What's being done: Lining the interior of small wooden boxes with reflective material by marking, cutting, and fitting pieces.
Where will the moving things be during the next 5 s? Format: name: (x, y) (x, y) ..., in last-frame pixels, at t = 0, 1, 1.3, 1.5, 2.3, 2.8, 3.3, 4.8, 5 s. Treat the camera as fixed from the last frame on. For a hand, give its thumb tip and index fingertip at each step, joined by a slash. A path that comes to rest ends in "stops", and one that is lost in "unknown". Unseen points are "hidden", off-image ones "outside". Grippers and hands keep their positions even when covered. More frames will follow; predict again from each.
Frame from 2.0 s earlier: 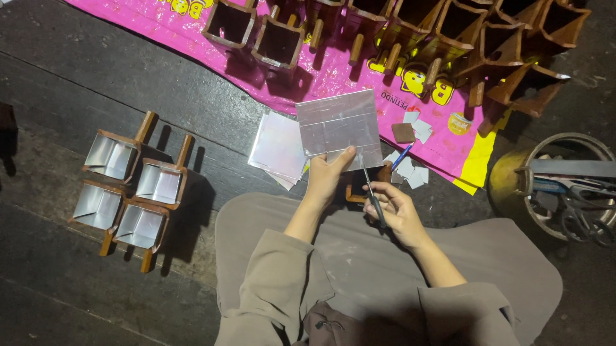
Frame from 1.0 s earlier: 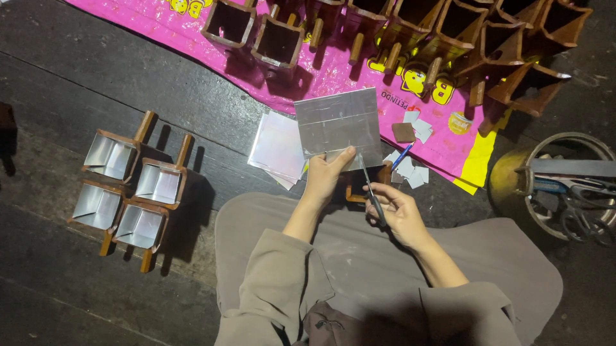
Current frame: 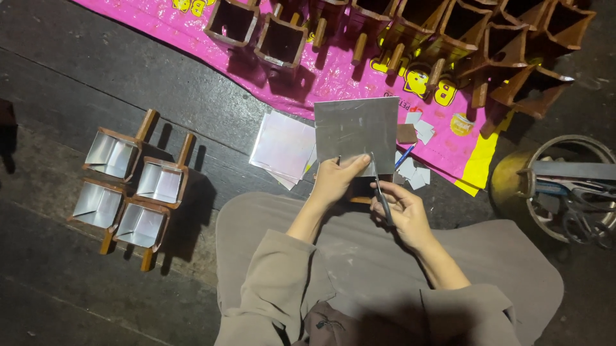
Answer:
silver reflective sheet: (356, 136) (354, 136) (354, 136) (341, 126) (362, 117) (373, 121) (374, 122) (383, 129) (386, 130)
left hand: (369, 157)/(362, 161) (374, 165)/(364, 167) (373, 164)/(363, 168) (360, 148)/(351, 154) (350, 147)/(345, 143) (357, 153)/(352, 151) (356, 154)/(353, 150) (367, 159)/(358, 166) (368, 161)/(359, 168)

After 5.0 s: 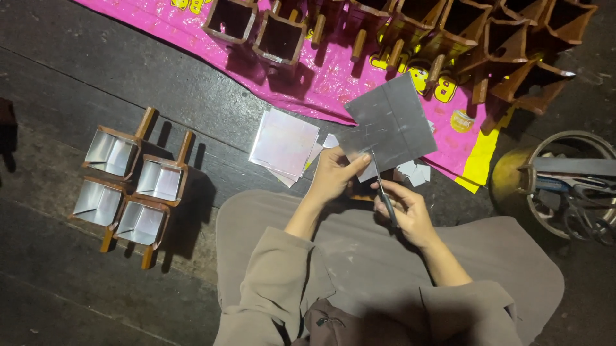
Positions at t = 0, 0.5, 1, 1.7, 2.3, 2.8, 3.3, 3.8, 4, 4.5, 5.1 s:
silver reflective sheet: (388, 127) (384, 127) (386, 135) (344, 103) (358, 106) (354, 118) (349, 119) (350, 120) (351, 120) (350, 121) (358, 129)
small scissors: (383, 193) (384, 193) (387, 195) (381, 190) (414, 170) (380, 182) (386, 186) (378, 189) stops
left hand: (369, 157)/(360, 165) (370, 156)/(363, 157) (370, 175)/(359, 138) (346, 143)/(344, 150) (346, 136)/(348, 150) (342, 135)/(338, 137) (360, 141)/(350, 146) (350, 144)/(348, 145) (348, 144)/(347, 146) (352, 146)/(349, 151) (364, 158)/(356, 166)
right hand: (378, 206)/(374, 185) (376, 206)/(375, 186) (379, 203)/(379, 185) (376, 209)/(378, 182) (409, 176)/(407, 164) (375, 201)/(382, 175) (382, 196)/(376, 177) (375, 204)/(371, 181) stops

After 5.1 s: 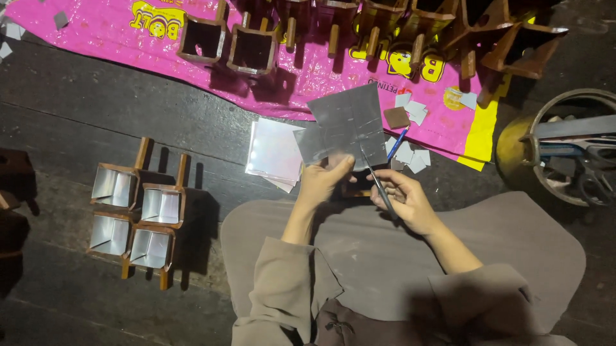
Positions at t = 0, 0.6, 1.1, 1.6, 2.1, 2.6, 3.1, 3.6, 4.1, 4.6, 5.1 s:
silver reflective sheet: (345, 130) (342, 125) (340, 123) (336, 125) (325, 109) (342, 104) (352, 108) (351, 109) (352, 109) (360, 115) (374, 127)
small scissors: (379, 187) (375, 181) (370, 180) (373, 181) (374, 169) (369, 175) (369, 175) (368, 175) (366, 173) (367, 171) (373, 174)
left hand: (354, 157)/(349, 166) (350, 152)/(345, 162) (349, 154)/(343, 163) (352, 153)/(340, 143) (327, 132)/(311, 131) (338, 138)/(334, 132) (341, 141)/(336, 136) (340, 141)/(336, 138) (340, 142)/(335, 141) (348, 144)/(342, 144) (356, 152)/(352, 148)
right hand: (375, 199)/(371, 175) (371, 197)/(371, 169) (363, 192)/(365, 166) (365, 192)/(367, 164) (374, 188)/(365, 167) (368, 191)/(361, 169) (368, 189)/(359, 171) (365, 189)/(361, 166) (364, 189)/(361, 164) (364, 187)/(362, 162) (367, 182)/(365, 163)

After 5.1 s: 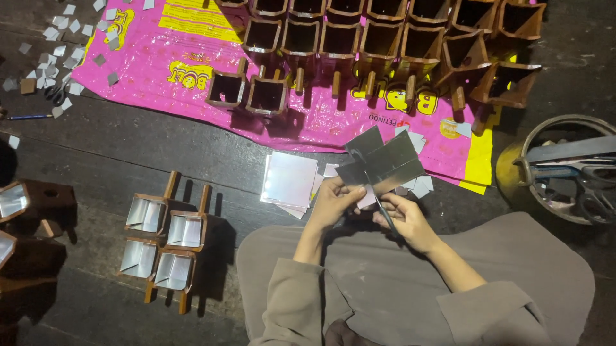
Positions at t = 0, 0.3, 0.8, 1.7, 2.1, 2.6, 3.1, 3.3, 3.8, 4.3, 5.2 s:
silver reflective sheet: (379, 166) (378, 163) (378, 162) (342, 151) (348, 160) (352, 139) (348, 151) (344, 148) (341, 142) (352, 143) (353, 155)
small scissors: (382, 210) (382, 208) (384, 208) (426, 193) (434, 207) (448, 208) stops
large black-handled scissors: (587, 186) (587, 186) (587, 186) (587, 186) (587, 186) (601, 191) (606, 203) (613, 190) (418, 204) (404, 205) (399, 215)
left hand: (364, 189)/(361, 186) (362, 189)/(359, 185) (355, 186)/(348, 192) (333, 173)/(329, 165) (340, 170)/(339, 165) (332, 169)/(337, 168) (320, 170)/(327, 173) (312, 170)/(320, 175) (311, 165)/(318, 176) (313, 162)/(322, 175) (365, 171)/(365, 183)
right hand: (377, 218)/(375, 200) (374, 219)/(373, 197) (377, 217)/(374, 198) (426, 204)/(436, 191) (445, 206)/(447, 202) outside outside outside (422, 219)/(400, 191) (401, 224)/(400, 200) (397, 246)/(386, 215)

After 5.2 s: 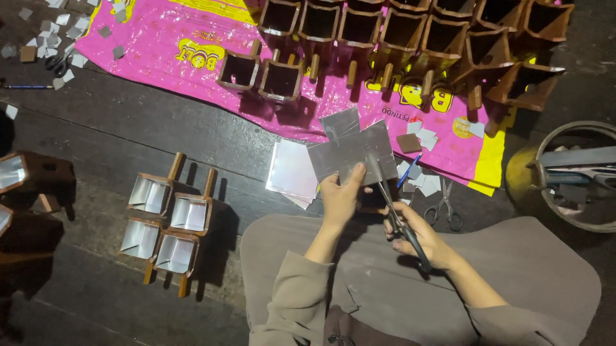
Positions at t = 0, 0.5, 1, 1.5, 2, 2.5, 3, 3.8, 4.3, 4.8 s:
silver reflective sheet: (351, 149) (352, 154) (358, 153) (358, 154) (358, 157) (371, 163) (370, 163) (369, 163) (335, 143) (376, 146)
left hand: (363, 166)/(362, 179) (363, 166)/(363, 177) (372, 166)/(370, 176) (371, 167)/(369, 175) (371, 170)/(368, 178) (386, 178)/(382, 186) (387, 178)/(382, 185) (388, 178)/(382, 184) (346, 158)/(338, 164) (367, 173)/(366, 172)
right hand: (391, 246)/(382, 212) (388, 240)/(383, 212) (389, 237)/(386, 209) (387, 234)/(387, 213) (389, 233)/(388, 210) (388, 233)/(390, 213) (389, 230)/(391, 215) (388, 230)/(389, 212) (392, 238)/(387, 213) (391, 236)/(388, 212)

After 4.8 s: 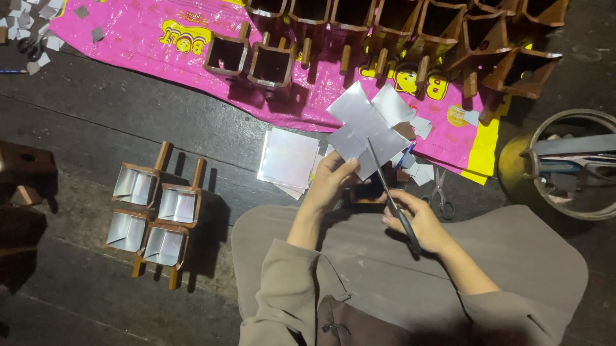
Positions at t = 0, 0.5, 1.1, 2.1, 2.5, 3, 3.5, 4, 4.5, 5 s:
silver reflective sheet: (371, 129) (369, 130) (375, 133) (374, 131) (368, 132) (382, 140) (382, 141) (378, 139) (431, 109) (429, 102)
large black-handled scissors: (392, 200) (391, 201) (393, 202) (392, 202) (391, 203) (395, 203) (394, 204) (390, 201) (417, 179) (416, 177)
left hand: (361, 157)/(359, 156) (359, 161)/(356, 162) (362, 166)/(359, 165) (364, 160)/(356, 154) (362, 162)/(356, 165) (373, 170)/(365, 172) (372, 169)/(365, 170) (364, 168)/(362, 167) (378, 178)/(382, 155) (374, 181)/(367, 145)
right hand: (383, 221)/(380, 197) (384, 222)/(379, 198) (383, 222)/(380, 200) (382, 218)/(382, 202) (383, 221)/(384, 198) (385, 221)/(383, 199) (383, 219)/(385, 203) (383, 219)/(380, 201) (399, 189)/(403, 179) (400, 190)/(403, 180)

